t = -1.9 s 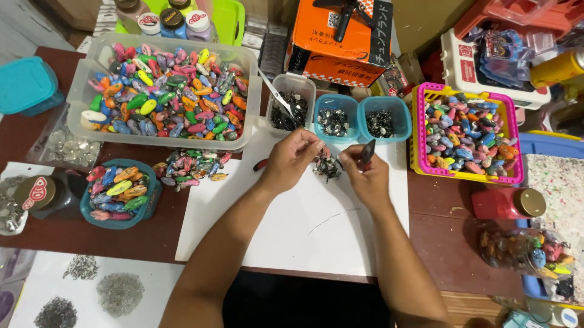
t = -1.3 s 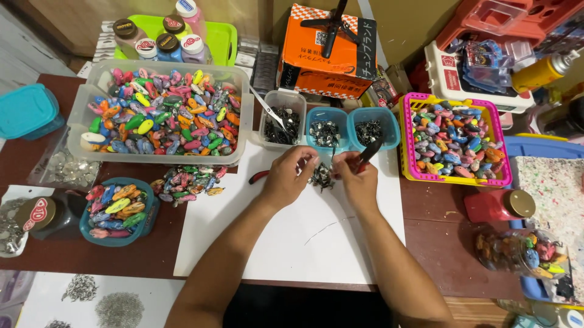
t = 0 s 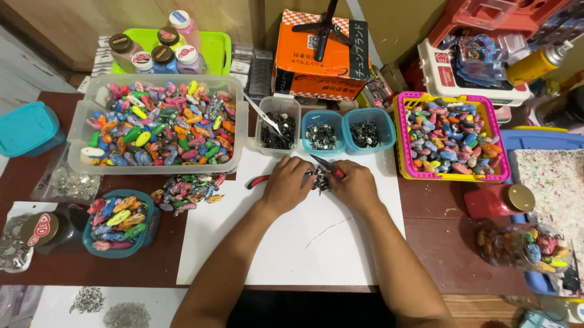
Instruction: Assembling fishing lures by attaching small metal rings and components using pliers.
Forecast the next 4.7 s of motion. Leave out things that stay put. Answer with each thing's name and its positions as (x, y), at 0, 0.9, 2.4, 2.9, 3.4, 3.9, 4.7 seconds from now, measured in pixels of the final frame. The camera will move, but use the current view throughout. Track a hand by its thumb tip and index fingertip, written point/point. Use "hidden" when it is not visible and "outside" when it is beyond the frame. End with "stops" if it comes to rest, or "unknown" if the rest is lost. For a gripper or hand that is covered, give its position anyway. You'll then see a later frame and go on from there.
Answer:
red-handled needle-nose pliers: (335, 170) (347, 171) (344, 173) (342, 174) (344, 177) (348, 174) (350, 172)
red-and-black-handled pliers: (262, 179) (262, 179) (262, 179) (262, 179) (262, 179) (293, 177) (288, 177)
small metal ring with lure fitting: hidden (322, 168) (316, 163) (311, 161) (320, 167) hidden hidden
left hand: (313, 178)/(312, 170) (320, 174)/(316, 166) (311, 160)/(310, 153) (304, 156)/(300, 149) (315, 164)/(314, 157) (301, 173)/(298, 170) (291, 188)/(277, 177)
right hand: (330, 177)/(332, 170) (327, 172)/(323, 161) (319, 175)/(323, 169) (321, 174)/(323, 172) (324, 173)/(325, 171) (331, 170)/(330, 172) (334, 168)/(334, 171)

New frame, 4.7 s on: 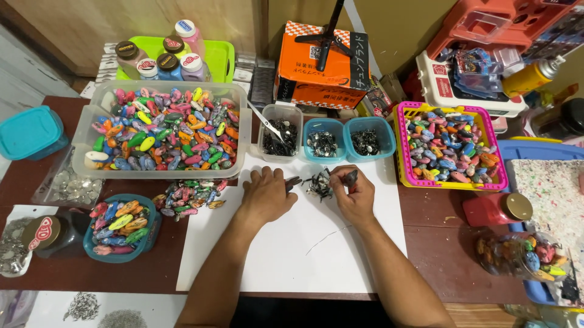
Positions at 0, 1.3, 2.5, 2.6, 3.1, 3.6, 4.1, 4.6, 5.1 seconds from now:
red-handled needle-nose pliers: (350, 180) (354, 187) (352, 186) (351, 185) (347, 185) (347, 184) (343, 171) (329, 198) (321, 200)
red-and-black-handled pliers: (289, 183) (302, 178) (301, 179) (302, 178) (299, 177) (298, 176) (285, 169) stops
small metal ring with lure fitting: hidden (331, 174) (326, 174) (326, 173) (325, 171) (324, 170) (312, 165) (310, 167) (310, 169)
left hand: (292, 195)/(278, 183) (311, 181)/(307, 184) (310, 181)/(302, 187) (311, 181)/(302, 184) (310, 178)/(298, 181) (311, 177)/(297, 179) (301, 170)/(286, 172) (298, 169)/(285, 171) (301, 172)/(285, 177)
right hand: (334, 176)/(335, 179) (336, 179)/(336, 182) (332, 180)/(332, 182) (332, 180)/(332, 182) (330, 179)/(331, 182) (329, 179)/(330, 180) (333, 178)/(329, 170) (330, 212)/(322, 176) (321, 211)/(315, 174)

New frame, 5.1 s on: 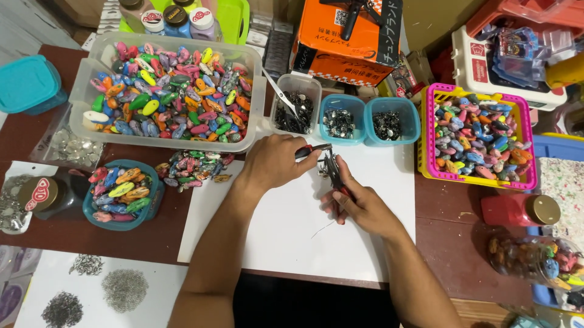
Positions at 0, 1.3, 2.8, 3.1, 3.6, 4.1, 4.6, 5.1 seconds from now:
red-handled needle-nose pliers: (338, 183) (360, 179) (352, 169) (347, 172) (345, 172) (348, 172) (352, 171) (348, 177)
small metal ring with lure fitting: (329, 149) (332, 162) (330, 142) stops
left hand: (319, 152)/(301, 156) (320, 163)/(304, 163) (317, 147)/(306, 145) stops
right hand: (336, 195)/(334, 155) (360, 180)/(344, 166) (348, 178)/(340, 153) (342, 179)/(338, 147) (343, 183)/(339, 147) (345, 183)/(340, 147) (350, 181)/(348, 143) (351, 190)/(341, 155)

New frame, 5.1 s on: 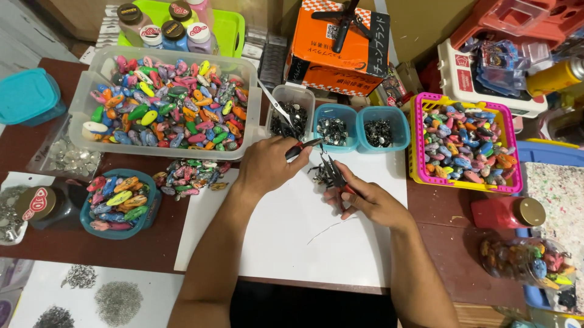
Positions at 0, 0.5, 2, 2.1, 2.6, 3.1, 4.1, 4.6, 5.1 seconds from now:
red-handled needle-nose pliers: (341, 183) (333, 182) (333, 182) (331, 183) (354, 177) (353, 179) (356, 177) (349, 178) (341, 189)
small metal ring with lure fitting: (322, 146) (324, 149) (326, 148) (325, 148) (320, 153) (323, 160) (323, 155) stops
left hand: (310, 150)/(297, 149) (313, 154)/(300, 153) (315, 152)/(301, 156) (314, 151)/(300, 158) (309, 155)/(293, 161) (313, 161)/(294, 167) (311, 157)/(294, 163) (310, 154)/(296, 157) (311, 155)/(296, 158)
right hand: (345, 196)/(334, 162) (335, 192)/(329, 157) (333, 187)/(334, 154) (328, 190)/(331, 154) (345, 186)/(341, 163) (350, 185)/(340, 169) (351, 183)/(343, 162) (346, 189)/(346, 150) (341, 200)/(341, 162)

